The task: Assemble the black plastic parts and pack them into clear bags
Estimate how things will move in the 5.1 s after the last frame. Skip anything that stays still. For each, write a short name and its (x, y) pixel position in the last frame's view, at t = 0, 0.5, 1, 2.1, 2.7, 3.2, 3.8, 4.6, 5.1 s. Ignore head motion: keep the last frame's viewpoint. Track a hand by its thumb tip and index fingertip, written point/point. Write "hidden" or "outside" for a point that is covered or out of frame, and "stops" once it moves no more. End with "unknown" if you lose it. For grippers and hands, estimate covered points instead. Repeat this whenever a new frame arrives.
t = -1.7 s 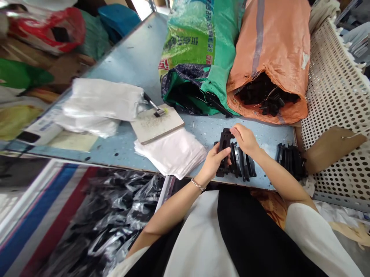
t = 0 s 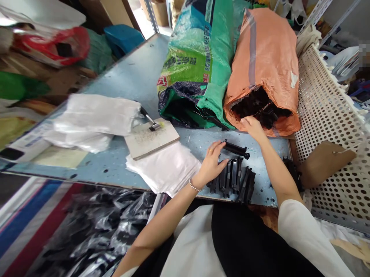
black plastic part: (236, 149) (228, 139) (212, 169) (203, 165) (194, 168) (182, 176) (186, 171) (176, 184) (158, 179)
clear plastic bag: hidden hidden hidden hidden (174, 166) (169, 169) (159, 171) (169, 164) (165, 170)
left hand: (226, 158)/(227, 143) (223, 157)/(217, 143) (218, 169)/(211, 151) (201, 155)/(209, 159) (173, 168)/(170, 173) (157, 165)/(166, 161) (145, 183)/(155, 172) (165, 181)/(155, 160) (168, 204)/(170, 191)
right hand: (241, 117)/(240, 123) (226, 149)/(228, 142) (217, 159)/(221, 161) (246, 166)/(250, 154) (201, 178)/(200, 178) (194, 177)/(182, 188) (200, 172)/(186, 185) (193, 181)/(178, 201) (168, 220)/(167, 192)

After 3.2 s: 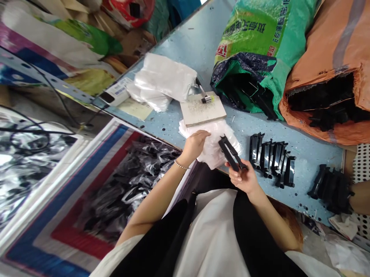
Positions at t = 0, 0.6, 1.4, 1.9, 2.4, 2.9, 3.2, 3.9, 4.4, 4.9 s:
black plastic part: (255, 150) (255, 150) (255, 150) (255, 150) (257, 142) (260, 134) (258, 120) (245, 143) (231, 149) (216, 148)
black plastic part: (232, 155) (237, 152) (232, 160) (219, 151) hidden hidden hidden hidden hidden hidden
clear plastic bag: (213, 144) (211, 143) (220, 140) (219, 144) hidden hidden hidden hidden hidden hidden
left hand: (205, 137)/(212, 136) (198, 150)/(207, 143) (212, 154)/(212, 132) (217, 175)/(224, 165) (150, 158)/(149, 156) (215, 141)/(213, 144) (212, 140)/(208, 136) (215, 135)/(211, 137) (205, 134)/(214, 132) (219, 177)/(230, 167)
right hand: (238, 159)/(226, 165) (243, 156)/(231, 164) (240, 163)/(227, 176) (216, 189)/(215, 164) (261, 129)/(255, 125) (267, 132)/(259, 123) (261, 137)/(259, 133) (253, 151)/(245, 158) (236, 150)/(226, 160) (217, 185)/(214, 166)

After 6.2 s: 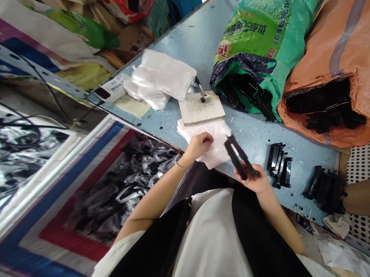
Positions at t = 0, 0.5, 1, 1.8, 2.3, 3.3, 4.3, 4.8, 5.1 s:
black plastic part: (239, 158) (225, 151) (134, 159) hidden hidden hidden hidden hidden hidden
black plastic part: (275, 161) (275, 161) (276, 159) (257, 158) (243, 154) (205, 169) hidden hidden hidden
black plastic part: (285, 172) (285, 172) (285, 172) (285, 172) (285, 172) (285, 172) (240, 161) (224, 154) (222, 155)
clear plastic bag: (215, 145) (227, 145) (128, 158) hidden hidden hidden hidden hidden hidden
clear plastic bag: hidden hidden hidden (218, 144) (216, 144) (203, 162) hidden hidden hidden
clear plastic bag: hidden hidden hidden hidden hidden hidden (213, 145) (219, 143) (221, 145)
left hand: (210, 142)/(213, 142) (224, 176)/(238, 165) (155, 160)/(154, 154) (213, 142)/(211, 141) (209, 137)/(211, 136) (205, 176)/(215, 167) (211, 140)/(207, 138) (207, 142)/(216, 133) (215, 165)/(227, 156)
right hand: (249, 164)/(237, 165) (223, 167)/(222, 160) (271, 153)/(278, 148) (258, 164)/(256, 164) (247, 164)/(238, 163) (235, 188)/(229, 169) (248, 166)/(235, 168) (234, 157)/(220, 161) (232, 161)/(225, 162)

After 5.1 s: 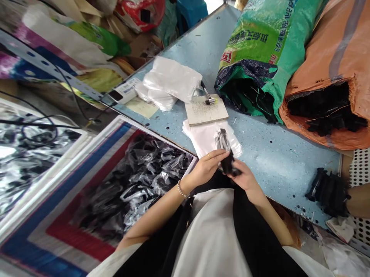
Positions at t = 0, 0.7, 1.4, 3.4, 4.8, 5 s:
black plastic part: (225, 152) (187, 170) hidden hidden hidden hidden
black plastic part: hidden hidden (241, 116) (257, 150) (293, 152) (293, 152)
black plastic part: hidden hidden hidden hidden (278, 145) (287, 156)
clear plastic bag: (224, 144) (186, 157) hidden hidden hidden hidden
left hand: (218, 162)/(230, 154) (188, 177)/(198, 166) (212, 142)/(211, 136) (260, 147)/(256, 147) (264, 154)/(263, 129) (272, 166)/(271, 135)
right hand: (235, 160)/(228, 160) (221, 185)/(216, 169) (242, 116)/(239, 118) (254, 175)/(253, 178) (279, 153)/(280, 144) (280, 151)/(274, 146)

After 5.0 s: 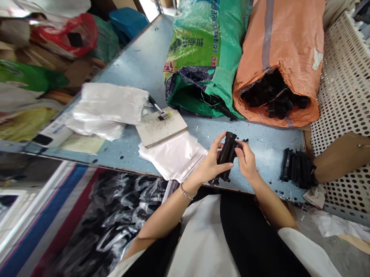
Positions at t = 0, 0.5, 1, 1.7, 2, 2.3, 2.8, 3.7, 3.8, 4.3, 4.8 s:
black plastic part: (227, 156) (218, 156) (216, 154) (226, 157) (233, 162) stops
black plastic part: hidden hidden hidden hidden (220, 117) (212, 142) (209, 149) (225, 160) stops
black plastic part: hidden hidden hidden hidden hidden hidden hidden (255, 108) (244, 127) (220, 151) (208, 151)
left hand: (232, 164)/(224, 134) (227, 157)/(221, 137) (225, 155)/(217, 135) (226, 153)/(224, 142) (222, 142)/(218, 133) (216, 139)/(216, 136) (211, 139)/(213, 145) (220, 149)/(219, 140) (231, 144)/(229, 136) (224, 153)/(224, 146) (213, 150)/(214, 148)
right hand: (236, 148)/(232, 143) (230, 151)/(228, 160) (225, 159)/(230, 158) (222, 122)/(220, 125) (224, 118)/(222, 121) (227, 136)/(225, 138) (212, 172)/(217, 166) (264, 113)/(262, 110) (256, 136)/(253, 131) (234, 145)/(232, 141) (215, 170)/(222, 168)

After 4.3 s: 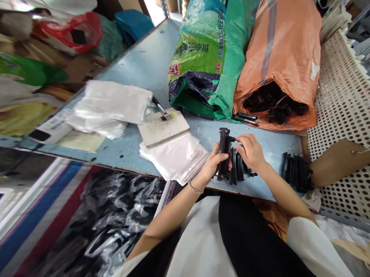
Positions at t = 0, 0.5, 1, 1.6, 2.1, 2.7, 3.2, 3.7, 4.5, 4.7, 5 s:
black plastic part: (224, 153) (213, 152) (217, 161) hidden hidden (225, 160) stops
black plastic part: (247, 119) (247, 119) (246, 119) (223, 145) (212, 151) (218, 159) (213, 159) (196, 160) (163, 170) (115, 199) hidden
clear plastic bag: hidden hidden hidden hidden hidden hidden (175, 159) (181, 160) (177, 161) (126, 188) hidden
left hand: (227, 155)/(227, 148) (217, 152)/(217, 150) (216, 156)/(215, 147) (228, 149)/(218, 131) (217, 148)/(210, 134) (216, 155)/(213, 146) unknown
right hand: (237, 147)/(235, 144) (218, 171)/(224, 170) (245, 126)/(240, 123) (236, 149)/(233, 150) (221, 159)/(224, 164) (249, 160)/(249, 150) (217, 178)/(219, 165) (214, 167)/(210, 172) (183, 195)/(185, 179) (206, 186)/(205, 170) (225, 174)/(228, 161)

